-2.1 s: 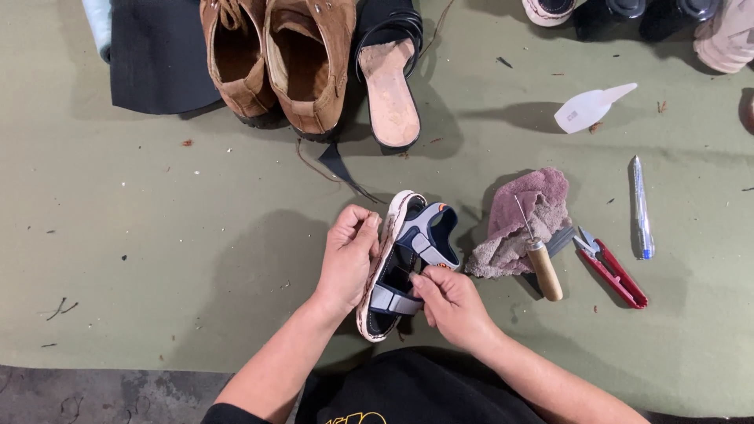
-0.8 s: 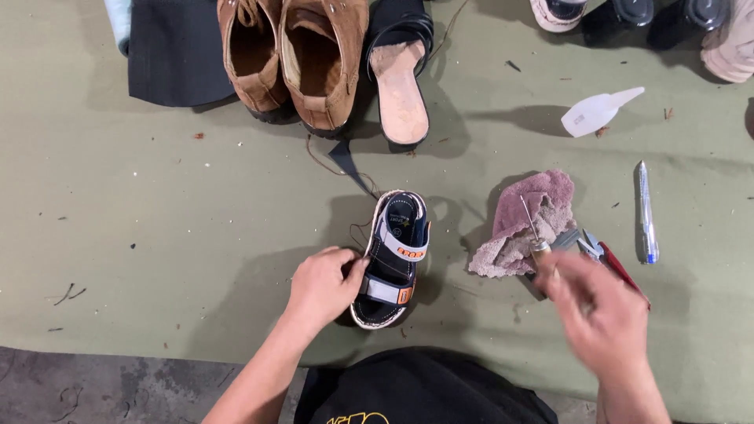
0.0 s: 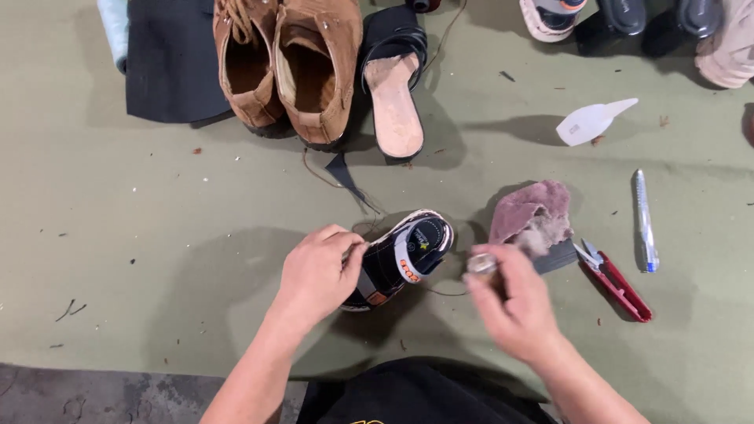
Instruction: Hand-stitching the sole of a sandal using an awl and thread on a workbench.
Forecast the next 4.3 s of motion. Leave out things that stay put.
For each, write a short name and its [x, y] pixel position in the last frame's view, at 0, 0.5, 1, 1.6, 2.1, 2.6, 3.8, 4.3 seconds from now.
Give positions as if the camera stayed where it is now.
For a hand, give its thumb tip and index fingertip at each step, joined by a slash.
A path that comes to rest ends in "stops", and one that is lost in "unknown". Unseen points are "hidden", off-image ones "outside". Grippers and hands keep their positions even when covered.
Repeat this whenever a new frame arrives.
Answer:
wooden-handled awl: [483, 267] [443, 291] [430, 276] [420, 282] [418, 276] [418, 276] [409, 273] [410, 273]
left hand: [360, 250]/[362, 247] [389, 265]/[361, 247] [392, 253]/[372, 253] [386, 248]/[378, 250] [385, 248]/[378, 251] [386, 248]/[377, 253] [384, 250]/[370, 249] [383, 254]/[370, 249]
right hand: [473, 281]/[476, 249] [412, 290]/[419, 274] [425, 293]/[425, 260] [420, 297]/[414, 263] [426, 296]/[411, 261] [424, 296]/[411, 261] [408, 284]/[402, 253] [412, 281]/[401, 254]

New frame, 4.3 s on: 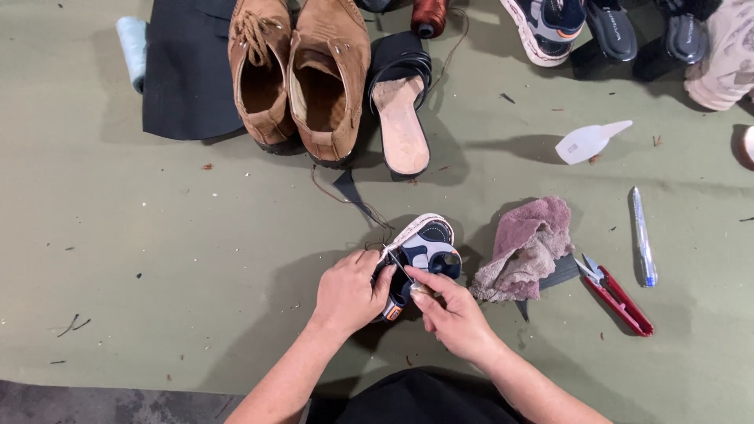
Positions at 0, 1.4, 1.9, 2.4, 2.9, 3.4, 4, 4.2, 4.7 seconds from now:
child's navy and grey sandal: [412, 261] [405, 273] stops
wooden-handled awl: [416, 286] [425, 293] [424, 291] [426, 292] [422, 293] [414, 294] [417, 297] [419, 297] [431, 297]
left hand: [390, 267]/[376, 263] [397, 238]/[398, 247] [379, 239]/[379, 236] [396, 270]/[400, 245] [386, 271]/[396, 263] [379, 271]/[391, 259] [379, 271]/[381, 253] [381, 273]/[384, 251] [384, 274]/[382, 254]
right hand: [418, 294]/[407, 268] [427, 304]/[417, 274] [428, 304]/[417, 273] [426, 304]/[417, 273] [421, 303]/[414, 278] [416, 306]/[407, 285] [424, 316]/[414, 292] [433, 318]/[415, 294] [434, 305]/[420, 288]

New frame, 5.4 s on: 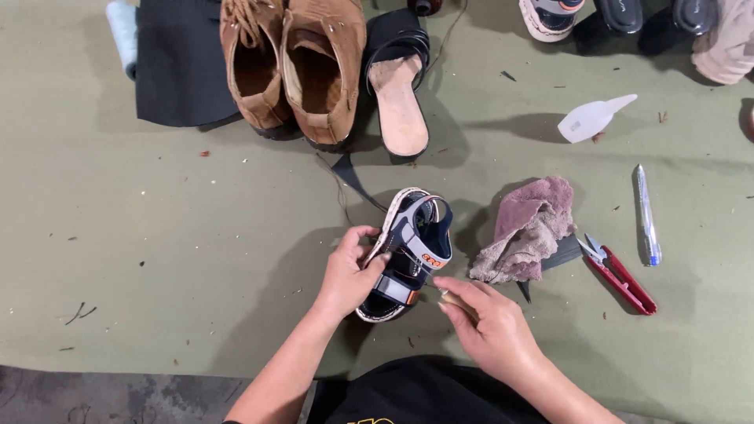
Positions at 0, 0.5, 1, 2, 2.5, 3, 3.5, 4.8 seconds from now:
child's navy and grey sandal: [403, 254] [405, 259] [402, 259] [402, 263] [404, 266] [404, 267] [408, 263] [399, 216]
wooden-handled awl: [448, 298] [427, 296] [425, 293] [430, 296] [432, 304] [527, 287] [533, 292] [533, 292]
brown stitching thread: [350, 220] [373, 237] [373, 240] [375, 247] [387, 256] [395, 269] [404, 267] [440, 255]
left hand: [385, 256]/[380, 236] [383, 250]/[384, 250] [380, 251]/[380, 258] [380, 253]/[382, 258] [388, 256]/[387, 259] [375, 267]/[402, 271] [394, 266]/[404, 262] [432, 260]/[435, 260]
right hand: [446, 306]/[438, 280] [432, 308]/[422, 284] [431, 305]/[422, 280] [437, 303]/[426, 279] [442, 314]/[427, 286] [521, 288]/[516, 265] [411, 290]/[413, 281] [404, 291]/[408, 250]

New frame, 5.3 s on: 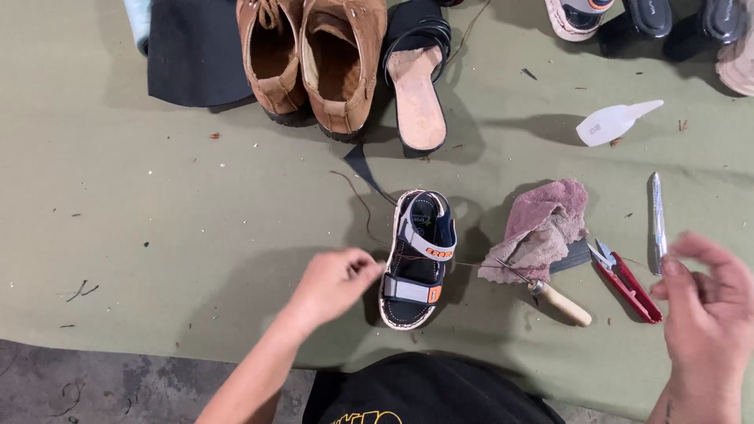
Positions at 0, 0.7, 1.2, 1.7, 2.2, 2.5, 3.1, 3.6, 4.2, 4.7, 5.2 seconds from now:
child's navy and grey sandal: [417, 259] [447, 258] [445, 255] [444, 256] [436, 264] [447, 260] [441, 267] [436, 266] [431, 267] [449, 272] [433, 268]
wooden-handled awl: [550, 294] [550, 294] [550, 294] [550, 294] [550, 294] [550, 294] [550, 294] [550, 294] [550, 294] [550, 294] [533, 307]
brown stitching thread: [471, 265] [418, 244] [419, 232] [373, 214] [398, 241] [432, 233] [429, 229] [414, 227] [424, 216] [403, 208] [403, 208]
left hand: [382, 268]/[377, 274] [416, 265]/[417, 255] [409, 225]/[414, 227] [361, 222]/[357, 227] [403, 250]/[405, 262] [416, 244]/[422, 254] [412, 248]/[427, 245] [420, 246]/[415, 257] [408, 228]/[407, 242] [364, 238]/[361, 230] [415, 283]/[414, 271]
right hand: [671, 264]/[683, 239] [436, 290]/[443, 285] [446, 282]/[447, 284] [446, 282]/[447, 279] [431, 248]/[434, 251] [475, 239]/[471, 243] [461, 274]/[461, 274] [446, 292]/[443, 292] [441, 282]/[443, 288] [494, 300]/[496, 280] [483, 306]/[488, 282]

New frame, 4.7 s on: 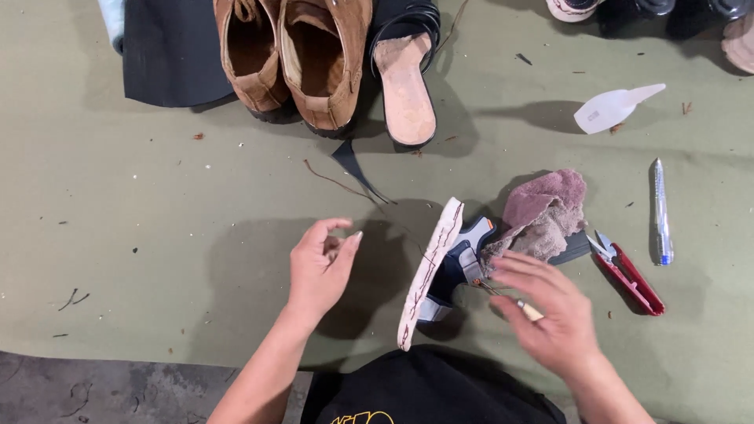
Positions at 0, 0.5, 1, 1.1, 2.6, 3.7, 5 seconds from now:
child's navy and grey sandal: [443, 271] [427, 267] [404, 246] [401, 244] [412, 236] stops
wooden-handled awl: [525, 309] [517, 308] [526, 320] [539, 349] [436, 271] [442, 262] [452, 268]
left hand: [355, 238]/[352, 229] [409, 283]/[408, 270] [367, 234]/[377, 227] [371, 227]/[379, 229] [403, 219]/[380, 234] [389, 233]/[389, 224] [399, 225]/[383, 236]
right hand: [490, 298]/[491, 278] [479, 304]/[485, 278] [514, 329]/[526, 315] [529, 333]/[522, 328] [428, 278]/[423, 259] [440, 269]/[428, 238] [453, 279]/[436, 252]

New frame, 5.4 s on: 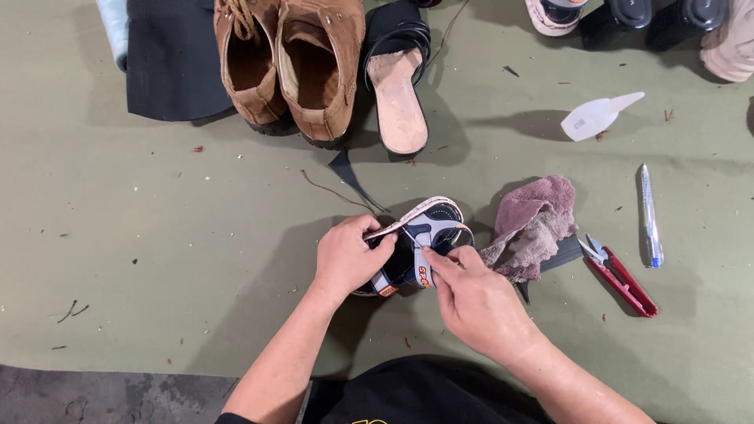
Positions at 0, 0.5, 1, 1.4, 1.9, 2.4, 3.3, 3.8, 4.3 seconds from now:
wooden-handled awl: [429, 259] [429, 258] [417, 246] [416, 247] [413, 242] [415, 243] [415, 243] [406, 238] [405, 239]
right hand: [441, 279]/[427, 250] [446, 281]/[430, 254] [438, 280]/[426, 251] [437, 280]/[424, 251] [430, 276]/[421, 244] [438, 275]/[424, 246] [437, 276]/[423, 248] [427, 271]/[413, 247] [424, 274]/[411, 249]

